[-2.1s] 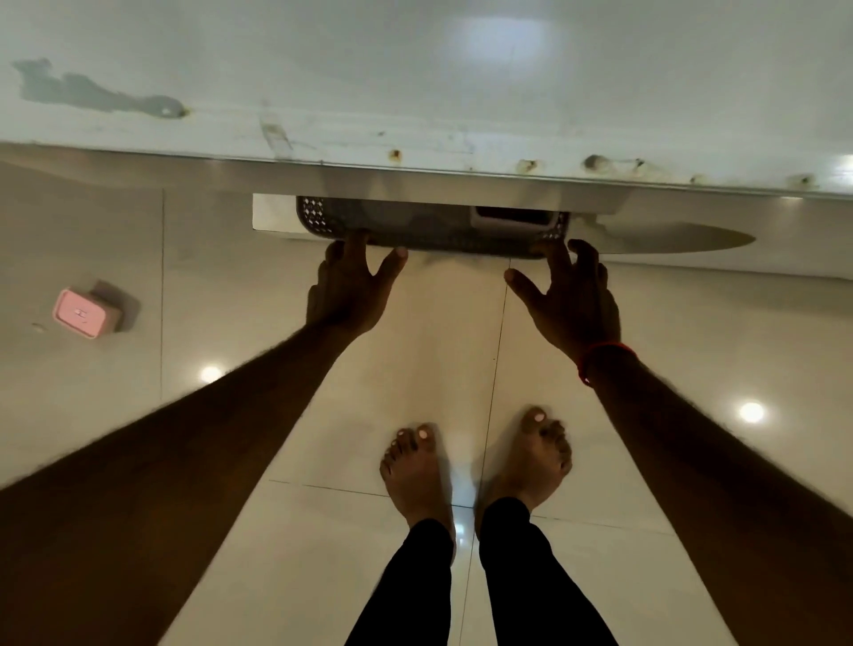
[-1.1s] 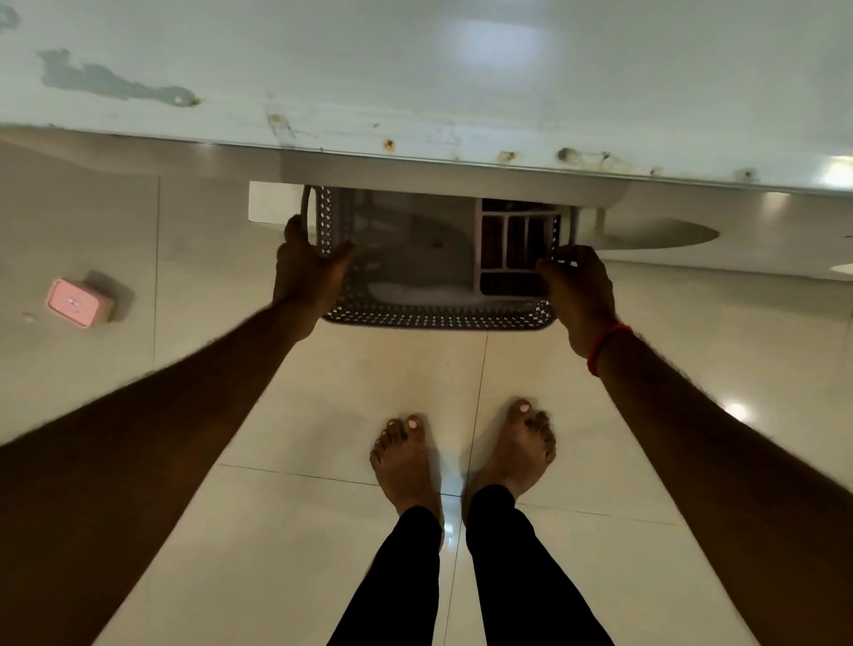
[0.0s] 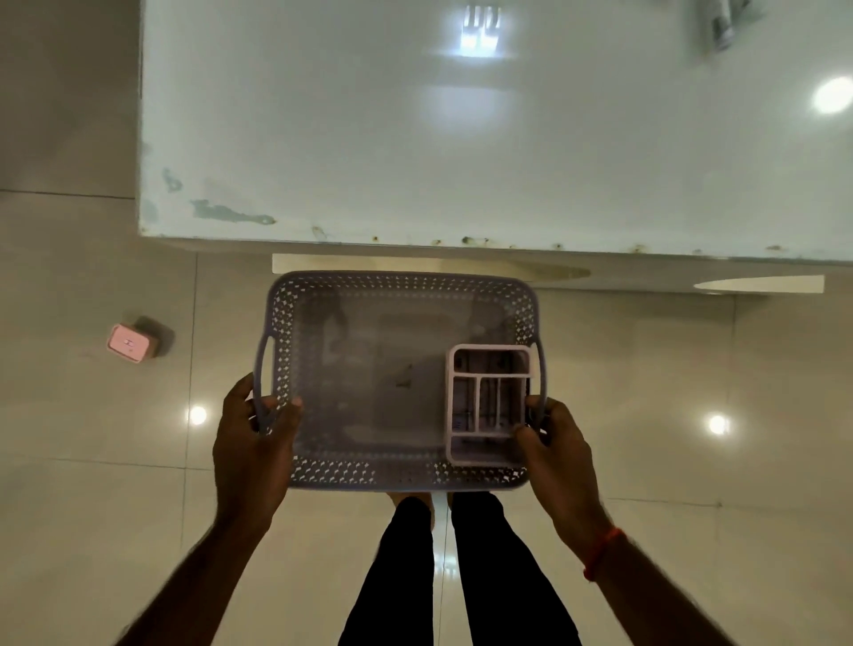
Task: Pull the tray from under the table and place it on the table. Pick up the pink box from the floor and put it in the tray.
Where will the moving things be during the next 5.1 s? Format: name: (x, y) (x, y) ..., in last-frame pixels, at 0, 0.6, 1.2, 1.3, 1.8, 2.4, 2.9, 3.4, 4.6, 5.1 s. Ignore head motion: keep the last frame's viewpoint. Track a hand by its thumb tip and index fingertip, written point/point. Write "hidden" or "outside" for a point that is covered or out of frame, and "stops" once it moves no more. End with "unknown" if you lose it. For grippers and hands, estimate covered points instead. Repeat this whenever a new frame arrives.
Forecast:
gray perforated plastic tray: (400, 380) (422, 377) (404, 147) (407, 116) (403, 93) (414, 96) stops
left hand: (300, 400)/(267, 374) (257, 380)/(216, 344) (208, 114)/(165, 88) (209, 72)/(178, 54) (257, 89)/(210, 75) (265, 254)/(154, 157) unknown
right hand: (521, 426)/(521, 403) (578, 449)/(589, 401) (598, 168)/(605, 116) (598, 125)/(614, 75) (570, 127)/(613, 36) (579, 166)/(599, 115) outside/(836, 157) unknown

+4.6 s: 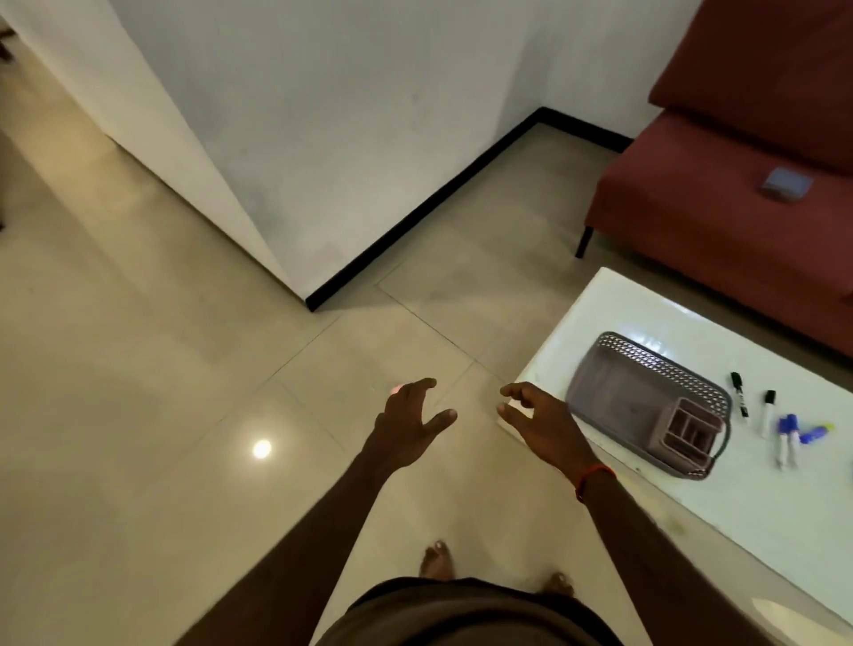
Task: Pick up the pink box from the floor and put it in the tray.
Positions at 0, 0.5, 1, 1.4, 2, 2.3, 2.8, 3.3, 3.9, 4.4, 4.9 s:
small pink box: (396, 389) (396, 389) (396, 389) (396, 389) (396, 389) (396, 389) (401, 389) (408, 354) (496, 297) (584, 325) (606, 361)
left hand: (458, 409)/(434, 382) (424, 399)/(407, 385) (412, 343)/(395, 335) (400, 343)/(389, 339) (395, 378)/(388, 377) (394, 395)/(386, 393) (401, 385)/(397, 384) (400, 350)/(399, 347) (488, 294)/(489, 284) (586, 327)/(578, 304) (583, 361)/(579, 362)
right hand: (500, 407)/(501, 392) (447, 376)/(447, 365) (436, 336)/(436, 330) (419, 336)/(420, 331) (406, 382)/(406, 379) (405, 396)/(411, 387) (405, 393)/(407, 388) (395, 362)/(414, 347) (474, 311)/(509, 290) (566, 333)/(596, 324) (584, 360)/(616, 362)

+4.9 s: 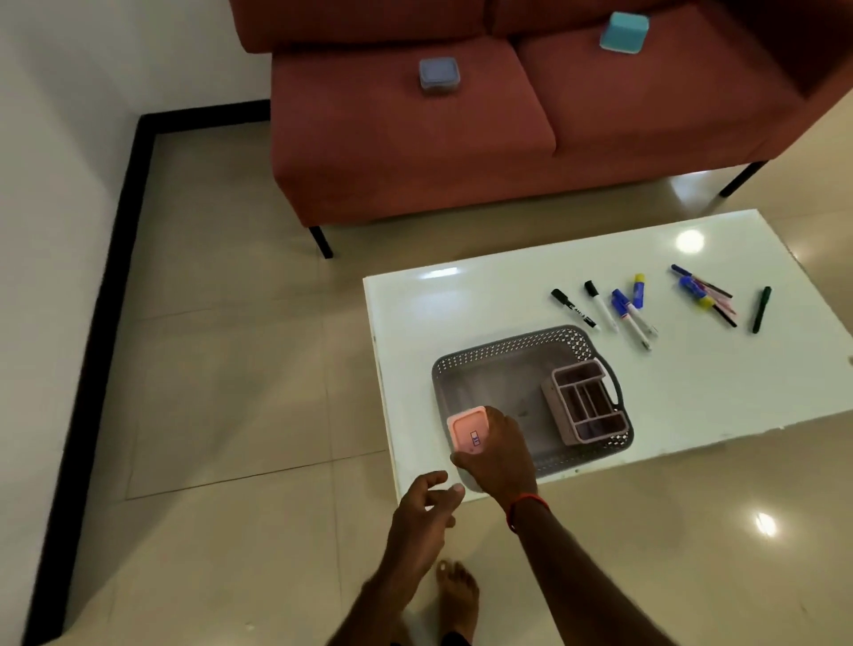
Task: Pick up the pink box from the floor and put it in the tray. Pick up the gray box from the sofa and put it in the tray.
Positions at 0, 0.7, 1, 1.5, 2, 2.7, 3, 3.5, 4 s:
small pink box: (471, 430) (471, 446) stops
left hand: (459, 483)/(451, 475) (416, 509)/(423, 518) (411, 529)/(404, 513) (349, 523)/(317, 464) (208, 546)/(165, 480) outside outside (56, 97)/(53, 72) outside
right hand: (451, 458)/(478, 417) (460, 465)/(475, 413) (461, 478)/(477, 415) (363, 531)/(364, 436) (253, 547)/(252, 445) outside/(3, 314) outside/(25, 220) (88, 110)/(126, 54) outside

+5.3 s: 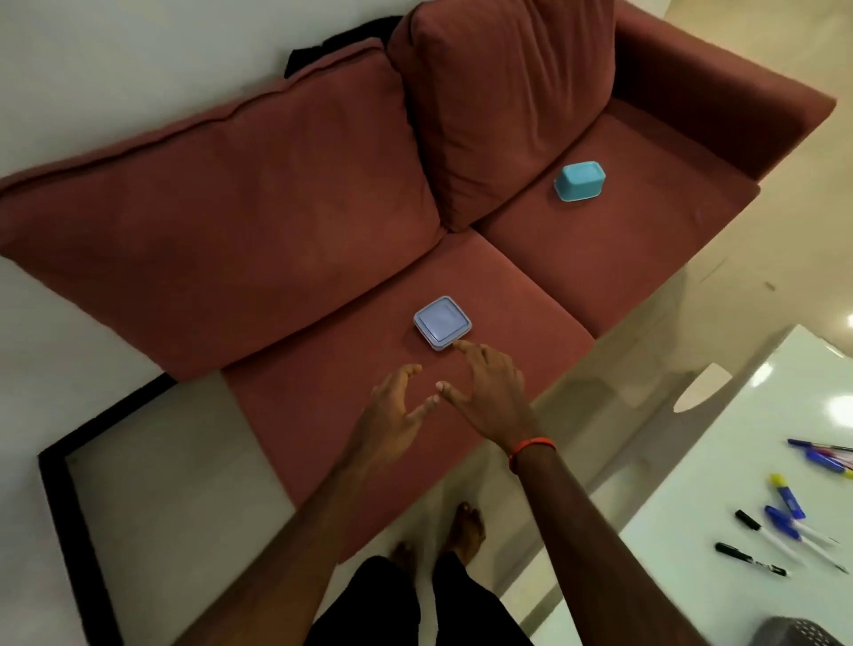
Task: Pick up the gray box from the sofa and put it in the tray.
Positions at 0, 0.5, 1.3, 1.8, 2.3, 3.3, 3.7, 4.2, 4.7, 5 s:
square gray lidded box: (443, 322) (443, 322) (454, 315) (501, 331) (619, 424) outside outside outside stops
left hand: (441, 394)/(423, 366) (430, 347)/(418, 334) (453, 333)/(433, 307) (483, 353)/(477, 310) (607, 445)/(606, 392) outside outside outside outside outside
right hand: (440, 380)/(457, 342) (442, 344)/(458, 326) (475, 337)/(477, 318) (519, 365)/(534, 346) (625, 466)/(647, 456) outside outside outside outside outside

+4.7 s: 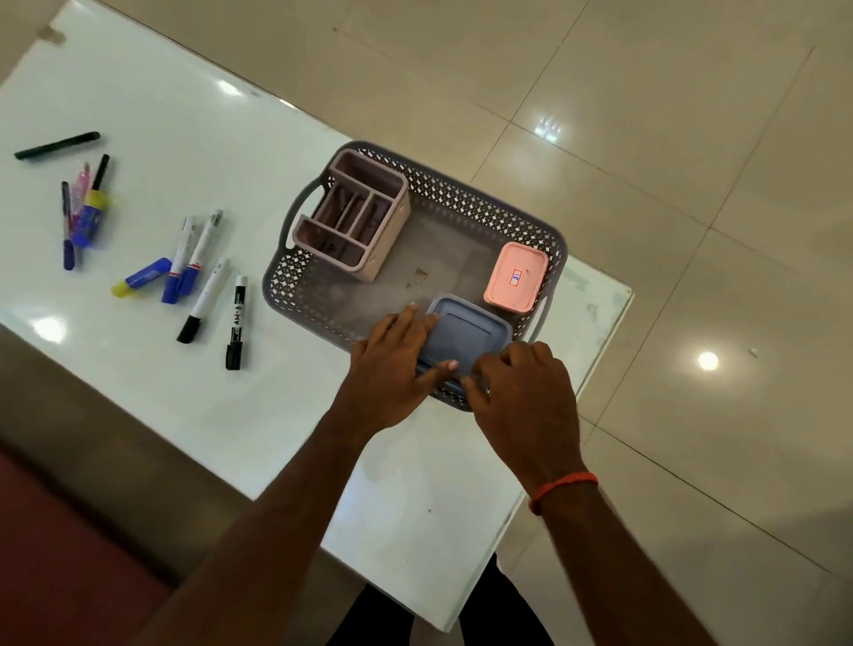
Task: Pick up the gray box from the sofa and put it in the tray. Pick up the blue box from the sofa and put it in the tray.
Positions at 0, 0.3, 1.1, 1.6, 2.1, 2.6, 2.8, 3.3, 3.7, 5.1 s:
left hand: (454, 360)/(431, 312) (431, 387)/(401, 333) unknown
right hand: (472, 375)/(487, 378) (471, 405)/(486, 394) outside unknown

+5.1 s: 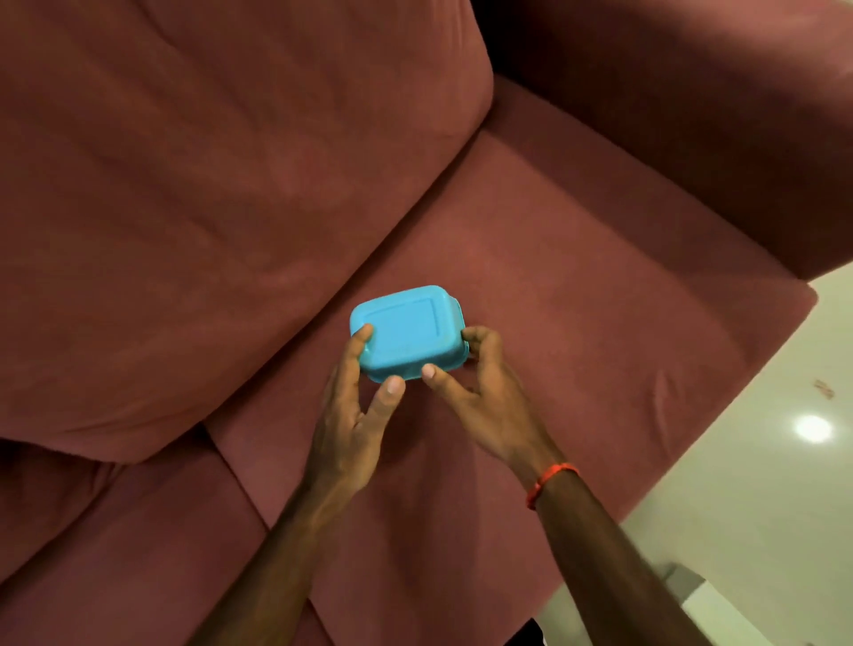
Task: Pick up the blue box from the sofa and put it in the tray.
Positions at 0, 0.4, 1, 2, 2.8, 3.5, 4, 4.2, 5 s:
blue box with white lid: (408, 333) (435, 425) hidden hidden hidden hidden hidden hidden outside
left hand: (394, 373)/(368, 327) (331, 558)/(363, 416) unknown
right hand: (424, 370)/(457, 336) (494, 460)/(543, 423) unknown

